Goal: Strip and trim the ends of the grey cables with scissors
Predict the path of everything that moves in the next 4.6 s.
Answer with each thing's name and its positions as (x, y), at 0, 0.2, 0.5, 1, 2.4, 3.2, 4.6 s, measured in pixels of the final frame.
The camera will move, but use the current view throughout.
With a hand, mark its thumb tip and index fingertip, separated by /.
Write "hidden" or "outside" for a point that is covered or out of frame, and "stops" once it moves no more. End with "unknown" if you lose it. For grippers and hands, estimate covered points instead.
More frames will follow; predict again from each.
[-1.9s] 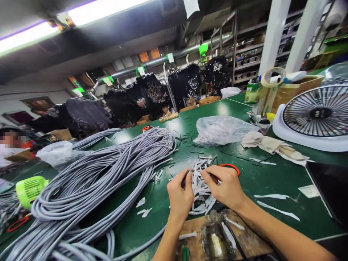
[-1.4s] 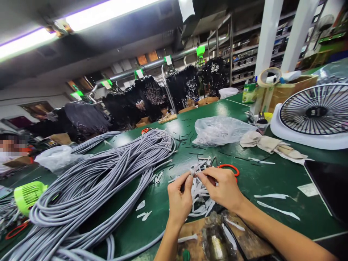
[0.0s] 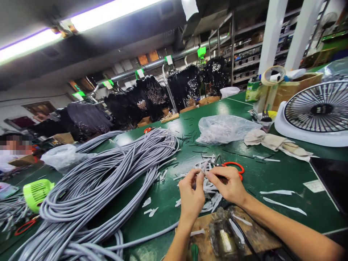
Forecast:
grey cable: (201, 172) (184, 162) (203, 170) (204, 171) (203, 183) (204, 178) (205, 175)
left hand: (198, 170)/(202, 173) (190, 166)/(193, 167) (208, 173)/(206, 176) (203, 172)/(203, 169) (208, 173)/(206, 175) (202, 175)/(204, 170) (207, 174)/(204, 168)
right hand: (207, 181)/(211, 192) (203, 182)/(207, 182) (206, 169)/(202, 169) (208, 172)/(206, 175) (207, 182)/(200, 182) (207, 175)/(210, 182) (206, 173)/(210, 180)

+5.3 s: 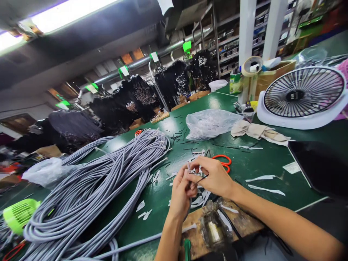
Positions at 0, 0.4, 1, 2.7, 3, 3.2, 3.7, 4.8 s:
grey cable: (189, 170) (187, 171) (191, 169) (198, 176) (194, 172) (186, 173) (191, 171) (194, 170)
left hand: (189, 169)/(193, 167) (189, 169)/(188, 166) (192, 173)/(186, 169) (194, 180)/(202, 186) (190, 175)/(198, 179) (185, 171)/(189, 166) (192, 173)/(199, 173) (193, 176)/(198, 173)
right hand: (188, 174)/(190, 170) (191, 170)/(193, 177) (190, 171)/(187, 170) (198, 177)/(193, 175) unknown

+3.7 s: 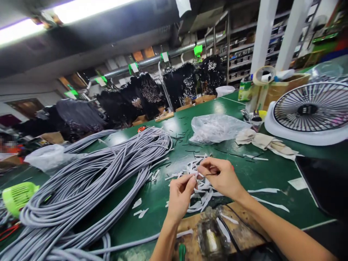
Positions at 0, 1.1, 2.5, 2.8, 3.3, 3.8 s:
grey cable: (195, 175) (197, 174) (192, 174) (192, 174) (186, 173) (192, 173)
left hand: (196, 176)/(202, 178) (195, 180)/(201, 177) (187, 180)/(191, 173) (187, 178)/(191, 175) (185, 176)/(190, 175) (193, 176)/(197, 174)
right hand: (198, 167)/(200, 171) (197, 167)/(210, 178) (195, 167)/(196, 180) (198, 175)/(201, 179) (197, 170)/(196, 172) (197, 170)/(197, 175)

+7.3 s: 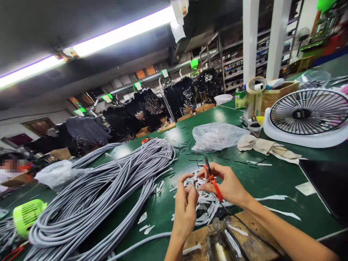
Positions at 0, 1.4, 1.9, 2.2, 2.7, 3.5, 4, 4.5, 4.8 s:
grey cable: hidden (183, 186) (185, 187) (183, 187) (181, 192) hidden hidden hidden hidden
grey cable: hidden hidden hidden hidden hidden hidden (140, 205) (116, 194) (165, 189)
red-handled scissors: (213, 181) (204, 187) (205, 189) (205, 191) (205, 190) (225, 174) stops
right hand: (200, 185)/(204, 180) (199, 188)/(204, 187) (201, 190)/(205, 191) (202, 191)/(207, 194) (206, 188)/(210, 194) (218, 181)/(217, 184) (222, 201)/(214, 199) (221, 201)/(213, 194) (221, 190)/(216, 191)

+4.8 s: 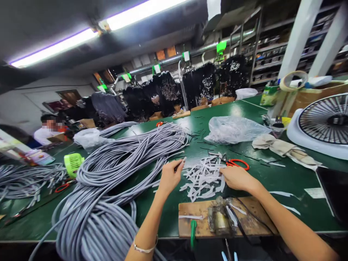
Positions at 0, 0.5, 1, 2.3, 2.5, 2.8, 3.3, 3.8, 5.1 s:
grey cable: (180, 164) (177, 169) (176, 174) (176, 173) (176, 167) (176, 167) (177, 170) (180, 171) (178, 168)
left hand: (183, 164)/(186, 161) (176, 172)/(180, 169) (176, 175)/(182, 172) (175, 174)/(180, 171) (175, 170)/(178, 167) (175, 171)/(177, 169) (175, 173)/(179, 172) (179, 173)/(183, 172) (175, 172)/(179, 171)
right hand: (228, 176)/(223, 177) (185, 166)/(187, 167) (175, 168)/(178, 172) (177, 178)/(179, 183) (182, 174)/(183, 180) (186, 168)/(187, 173) (182, 171)/(183, 177) (178, 181)/(179, 187) (183, 172)/(186, 180)

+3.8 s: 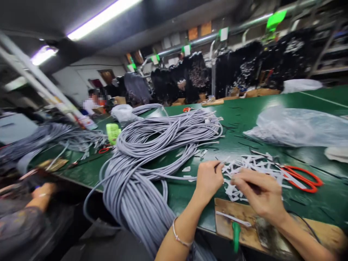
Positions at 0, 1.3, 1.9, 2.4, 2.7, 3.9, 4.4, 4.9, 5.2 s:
left hand: (222, 165)/(225, 165) (222, 163)/(226, 163) (223, 164)/(227, 162) (224, 165)/(228, 165) (222, 162)/(226, 161) (233, 171)/(233, 176) (229, 163)/(227, 173) (231, 162)/(225, 171) (228, 160)/(225, 168)
right hand: (233, 175)/(231, 182) (235, 165)/(235, 175) (236, 166)/(234, 173) (235, 171)/(235, 183) (230, 167)/(228, 166) (237, 164)/(229, 159) (234, 165)/(229, 165) (235, 162)/(231, 165) (233, 163)/(231, 168)

